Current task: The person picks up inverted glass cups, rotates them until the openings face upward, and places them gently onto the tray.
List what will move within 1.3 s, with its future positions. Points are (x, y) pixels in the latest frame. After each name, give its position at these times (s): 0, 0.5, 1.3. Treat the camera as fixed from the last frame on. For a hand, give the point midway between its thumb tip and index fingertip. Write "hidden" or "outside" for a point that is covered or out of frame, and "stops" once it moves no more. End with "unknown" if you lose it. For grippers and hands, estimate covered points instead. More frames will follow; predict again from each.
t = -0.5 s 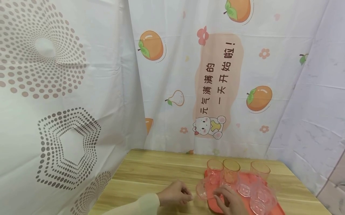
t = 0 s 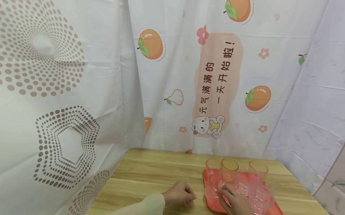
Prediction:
clear pinkish glass cup: (213, 189) (218, 189) (224, 187)

